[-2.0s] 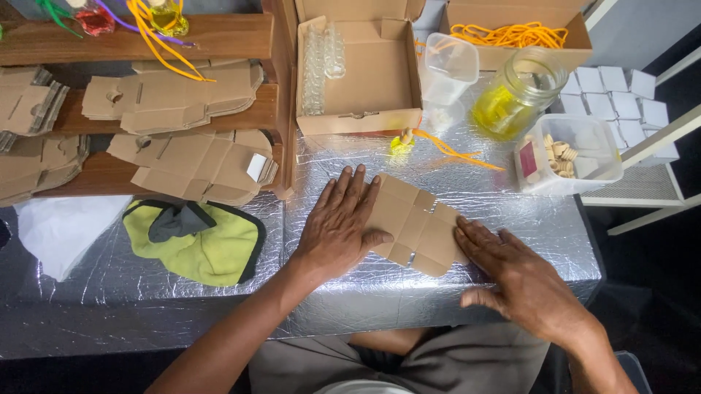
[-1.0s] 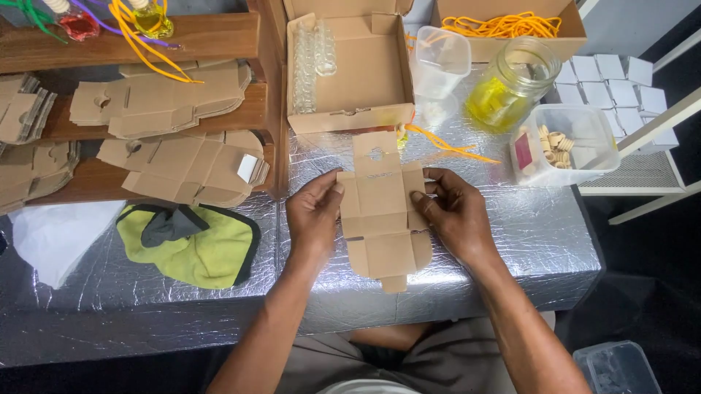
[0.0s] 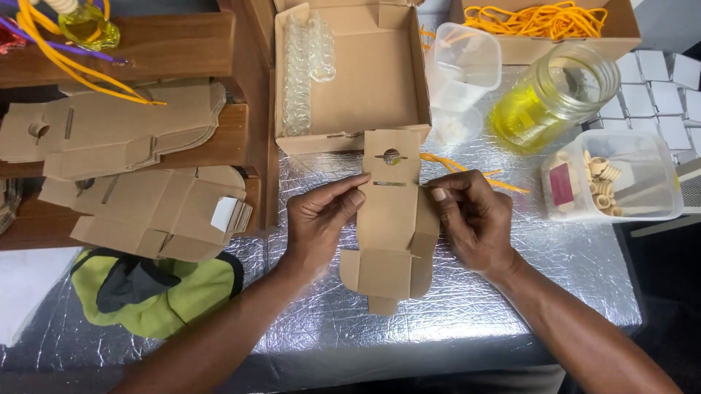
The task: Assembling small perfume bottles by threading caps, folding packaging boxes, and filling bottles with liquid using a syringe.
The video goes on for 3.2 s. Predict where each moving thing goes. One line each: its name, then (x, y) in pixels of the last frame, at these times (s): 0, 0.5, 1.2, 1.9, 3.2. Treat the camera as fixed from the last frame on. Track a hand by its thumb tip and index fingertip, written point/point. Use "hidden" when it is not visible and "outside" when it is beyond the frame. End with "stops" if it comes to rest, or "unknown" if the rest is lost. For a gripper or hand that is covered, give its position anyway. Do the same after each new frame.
small folding cardboard box, white outside: (389, 221) (398, 239) (396, 252) stops
left hand: (359, 196)/(363, 175) (372, 200)/(377, 187) (379, 208)/(381, 194) (367, 200)/(377, 189) (372, 201)/(370, 195)
right hand: (438, 189)/(430, 186) (439, 198)/(436, 192) (421, 213)/(415, 197) (422, 214)/(414, 190) (430, 198)/(427, 191)

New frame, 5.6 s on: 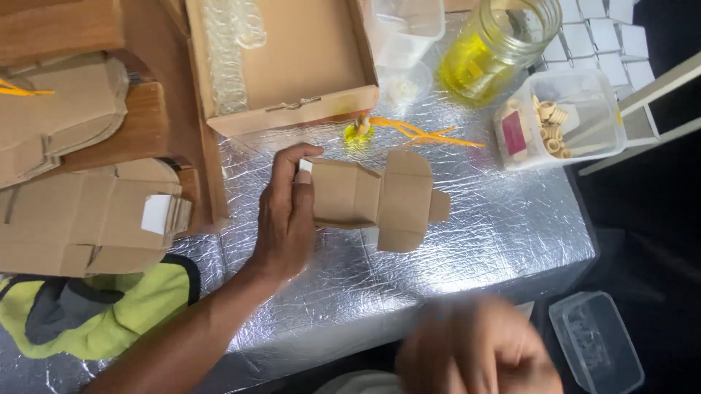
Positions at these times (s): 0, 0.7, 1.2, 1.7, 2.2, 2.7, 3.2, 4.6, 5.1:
small folding cardboard box, white outside: (364, 197) (341, 199) (374, 221) (359, 205) (346, 223) (356, 202) (338, 204) (351, 193) (341, 213)
small yellow perfume bottle with orange cord: (358, 134) (358, 134) (358, 134) (373, 115) (335, 203) (334, 200) (331, 199) (332, 192) (333, 199)
left hand: (301, 175)/(318, 156) (328, 187)/(321, 170) (323, 188)/(336, 179) (313, 183)/(325, 171) (304, 185)/(321, 168) (321, 177)/(320, 163) (310, 175)/(315, 163) (307, 170)/(316, 157) (297, 174)/(321, 160)
right hand: (502, 382)/(484, 389) (350, 230)/(354, 188) (395, 163)/(410, 143) (379, 117)/(371, 97) (325, 190)/(318, 178) (388, 185)/(384, 162) (338, 208)/(314, 197) (363, 246)/(374, 214) (341, 196)/(317, 174)

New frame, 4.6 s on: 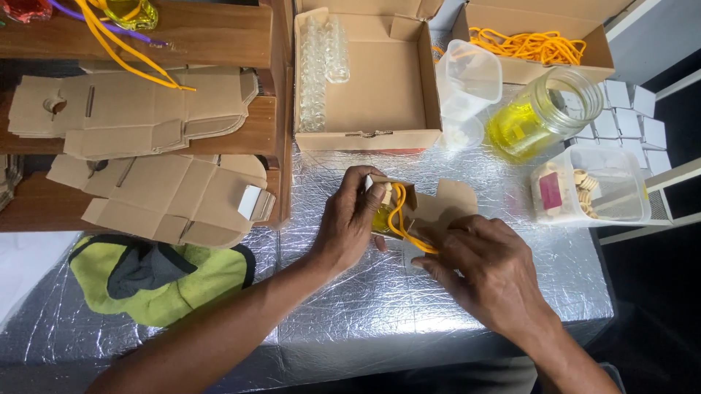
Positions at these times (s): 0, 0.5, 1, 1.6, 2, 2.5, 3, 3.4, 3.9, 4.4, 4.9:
small folding cardboard box, white outside: (410, 216) (401, 231) (404, 234) (420, 220) (419, 217) (389, 217) (404, 220) stops
left hand: (379, 189)/(382, 181) (374, 190)/(387, 183) (384, 194)/(390, 178) (397, 204)/(389, 183) (394, 202)/(383, 179) (397, 222)/(380, 186) (391, 207)/(387, 185) (390, 206)/(388, 184) (392, 209)/(388, 185) stops
right hand: (418, 262)/(432, 236) (407, 215)/(390, 193) (392, 211)/(391, 212) (488, 210)/(485, 178) (436, 262)/(462, 177) (388, 262)/(401, 180) (396, 252)/(418, 188) (406, 257)/(435, 190) (399, 256)/(429, 195) stops

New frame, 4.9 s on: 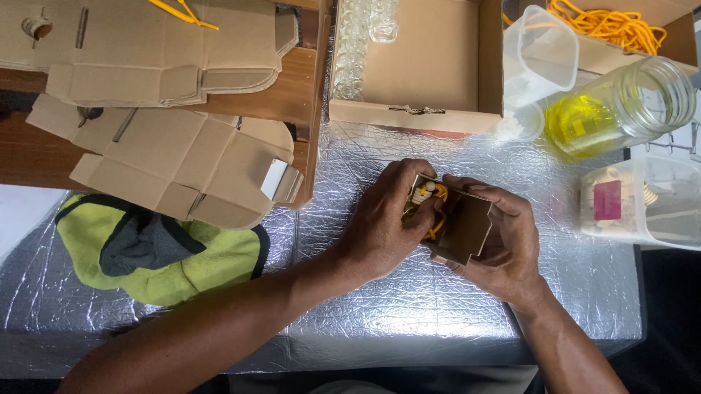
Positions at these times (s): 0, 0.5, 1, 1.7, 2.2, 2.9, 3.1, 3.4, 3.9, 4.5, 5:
small folding cardboard box, white outside: (451, 220) (446, 211) (438, 208) (436, 217) (438, 218) stops
left hand: (430, 206)/(431, 173) (444, 204)/(447, 164) (426, 192)/(446, 162) (422, 189)/(447, 167) (427, 191)/(447, 164) (437, 195)/(449, 166) (437, 198)/(450, 167) (432, 196)/(452, 168) (433, 202)/(450, 164) (428, 202)/(441, 153) (431, 202)/(448, 164)
right hand: (432, 256)/(477, 190) (437, 246)/(467, 180) (426, 247)/(472, 175) (425, 258)/(438, 200) (425, 259)/(438, 203) (427, 260)/(441, 203) (427, 260)/(440, 207) (426, 259)/(438, 205) (424, 258)/(437, 197) (428, 262)/(451, 184) (436, 246)/(448, 197)

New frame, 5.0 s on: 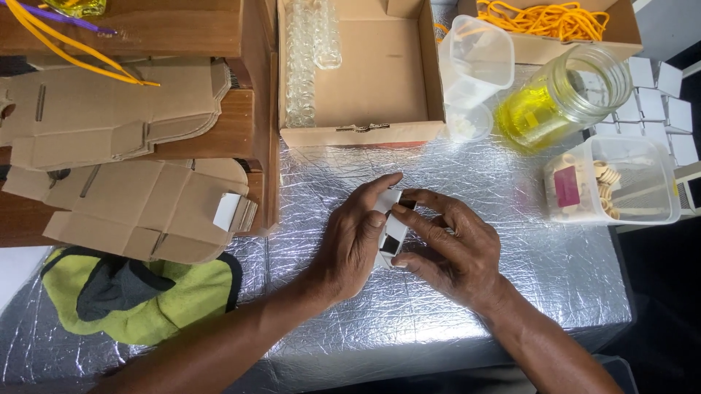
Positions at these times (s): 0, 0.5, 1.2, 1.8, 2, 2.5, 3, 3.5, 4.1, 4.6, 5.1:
small folding cardboard box, white outside: (392, 224) (395, 227) (395, 230) (398, 233) (398, 234) (398, 235) (398, 235) (397, 234) (395, 232) (407, 221) (397, 231)
left hand: (374, 212)/(396, 174) (377, 212)/(398, 174) (382, 214)/(402, 174) (382, 221)/(406, 179) (381, 219)/(407, 186) (380, 216)/(408, 193) (382, 213)/(411, 188) (380, 213)/(411, 194) (393, 215)/(414, 182) (398, 210)/(398, 179) (387, 210)/(392, 196)
right hand: (391, 253)/(394, 206) (397, 256)/(404, 211) (397, 259)/(398, 224) (396, 263)/(407, 228) (396, 265)/(407, 230) (397, 269)/(408, 234) (396, 265)/(403, 231) (394, 264)/(399, 231) (389, 260)/(384, 224) (390, 248)/(427, 177) (382, 262)/(396, 198)

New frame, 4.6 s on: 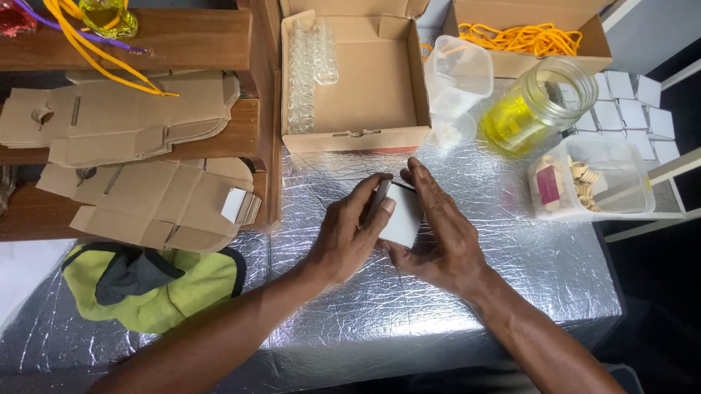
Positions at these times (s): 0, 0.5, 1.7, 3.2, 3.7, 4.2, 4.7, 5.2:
small folding cardboard box, white outside: (399, 214) (390, 225) (439, 197) (621, 187) (603, 187) hidden hidden hidden
left hand: (390, 203)/(391, 179) (380, 204)/(386, 194) (436, 186)/(430, 166) (642, 300)/(655, 305) (604, 287)/(637, 279) (447, 187)/(452, 180) (435, 180)/(435, 188) (421, 200)/(420, 212)
right hand: (384, 240)/(414, 171) (376, 252)/(388, 192) (456, 204)/(464, 160) (645, 192)/(629, 186) (622, 187)/(606, 202) outside (371, 89)/(360, 74) (327, 70)/(320, 61)

